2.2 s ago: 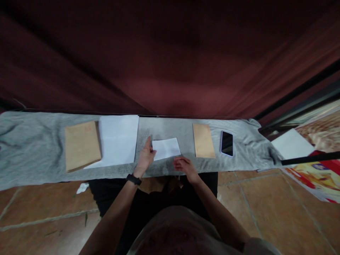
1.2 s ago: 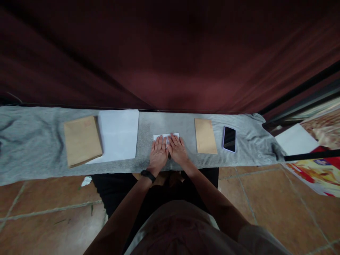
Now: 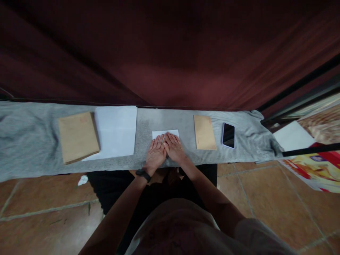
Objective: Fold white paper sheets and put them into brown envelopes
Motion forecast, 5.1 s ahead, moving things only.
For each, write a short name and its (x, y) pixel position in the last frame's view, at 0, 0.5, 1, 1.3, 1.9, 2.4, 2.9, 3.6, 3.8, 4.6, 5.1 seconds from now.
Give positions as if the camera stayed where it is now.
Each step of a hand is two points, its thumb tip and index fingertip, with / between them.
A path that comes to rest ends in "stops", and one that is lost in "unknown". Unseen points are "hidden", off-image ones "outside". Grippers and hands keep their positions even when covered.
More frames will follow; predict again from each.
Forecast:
left hand: (165, 148)/(166, 138) (168, 154)/(169, 144) (168, 159)/(169, 148) (165, 156)/(165, 145) (164, 144)/(162, 134) (163, 144)/(162, 134) (167, 145)/(163, 134) (166, 145)/(163, 134) (166, 145)/(162, 134) (154, 148)/(152, 138) (140, 150)/(139, 139)
right hand: (165, 144)/(165, 136) (171, 143)/(171, 134) (169, 144)/(169, 135) (168, 148)/(168, 139) (167, 144)/(168, 136) (166, 141)/(167, 132) (170, 141)/(172, 132) (167, 144)/(167, 136) (170, 144)/(169, 135) (172, 144)/(174, 134) (173, 144)/(174, 135)

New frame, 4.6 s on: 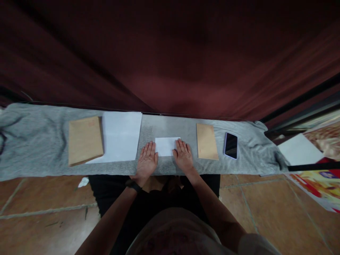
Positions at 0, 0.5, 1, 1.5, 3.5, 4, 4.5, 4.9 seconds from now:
brown envelope: (86, 140) (86, 140) (86, 140) (84, 138) hidden hidden (114, 137) (123, 142)
left hand: (156, 154)/(155, 144) (142, 156)/(142, 144) (94, 148)/(72, 148) (95, 148)/(73, 149) unknown
right hand: (174, 151)/(177, 141) (174, 151)/(176, 142) (174, 151)/(177, 142) (174, 151)/(177, 142) (162, 152)/(166, 142) (162, 152)/(166, 141) (162, 152)/(166, 141) (166, 151)/(168, 141)

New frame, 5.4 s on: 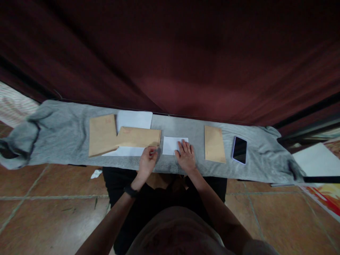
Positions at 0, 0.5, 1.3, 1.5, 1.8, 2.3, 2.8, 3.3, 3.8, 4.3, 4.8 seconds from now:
left hand: (157, 152)/(156, 150) (173, 155)/(173, 144) (175, 152)/(174, 142) (172, 157)/(171, 146) (172, 156)/(171, 145) (176, 154)/(175, 144) (177, 154)/(174, 144) (176, 153)/(174, 143) (176, 150)/(171, 140) (164, 154)/(163, 140) (148, 151)/(152, 130)
right hand: (177, 151)/(179, 143) (182, 152)/(183, 144) (181, 152)/(182, 143) (183, 152)/(185, 143) (184, 151)/(186, 142) (181, 152)/(181, 144) (181, 152)/(181, 144) (180, 150)/(181, 142) (180, 149)/(183, 141) (182, 151)/(183, 142) (183, 153)/(182, 145)

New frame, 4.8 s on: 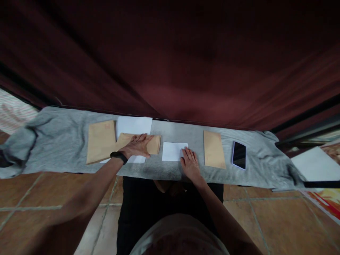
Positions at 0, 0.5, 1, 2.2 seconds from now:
brown envelope: (138, 144) (138, 144) (142, 143) (164, 161)
left hand: (148, 157)/(152, 136) (149, 157)/(152, 136) (150, 157)/(152, 133) (174, 175)/(180, 151)
right hand: (183, 159)/(182, 150) (159, 144)/(159, 143) (159, 140)/(158, 139) (189, 162)/(187, 158)

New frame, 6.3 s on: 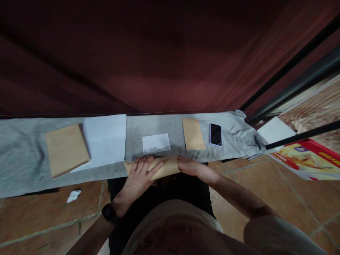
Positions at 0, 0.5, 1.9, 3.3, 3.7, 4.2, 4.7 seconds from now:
folded white paper sheet: (156, 143) (156, 143) (156, 143) (163, 139) (156, 146) stops
brown envelope: (153, 168) (148, 160) (132, 163) (117, 162) (118, 161) (119, 159) (132, 155)
left hand: (151, 175)/(163, 162) (147, 171)/(136, 151) (135, 171)/(133, 151) (122, 170)/(121, 148) (124, 168)/(123, 147) (126, 167)/(124, 146) (136, 164)/(136, 143)
right hand: (169, 159)/(165, 157) (177, 156)/(167, 152) (169, 147)/(167, 144) (172, 141)/(173, 141) (169, 144)/(167, 144) (168, 144)/(168, 149) (159, 149)/(158, 153)

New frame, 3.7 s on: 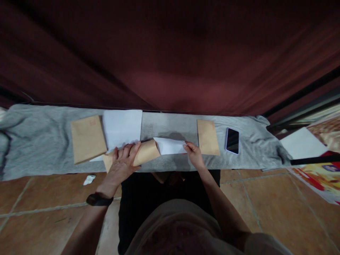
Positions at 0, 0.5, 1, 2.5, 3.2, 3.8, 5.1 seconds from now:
brown envelope: (133, 156) (134, 154) (147, 152) (154, 152) (171, 135) (168, 140) (167, 141)
left hand: (137, 163)/(139, 143) (139, 163)/(140, 142) (149, 162)/(152, 142) (158, 160)/(161, 141) (167, 147)/(166, 147) (169, 152)/(167, 149) (172, 132)/(174, 124)
right hand: (184, 145)/(181, 145) (183, 146)/(182, 151) (173, 150)/(171, 153) (176, 152)/(178, 147) (178, 152)/(180, 151) (182, 157)/(181, 158) (178, 160)/(173, 154)

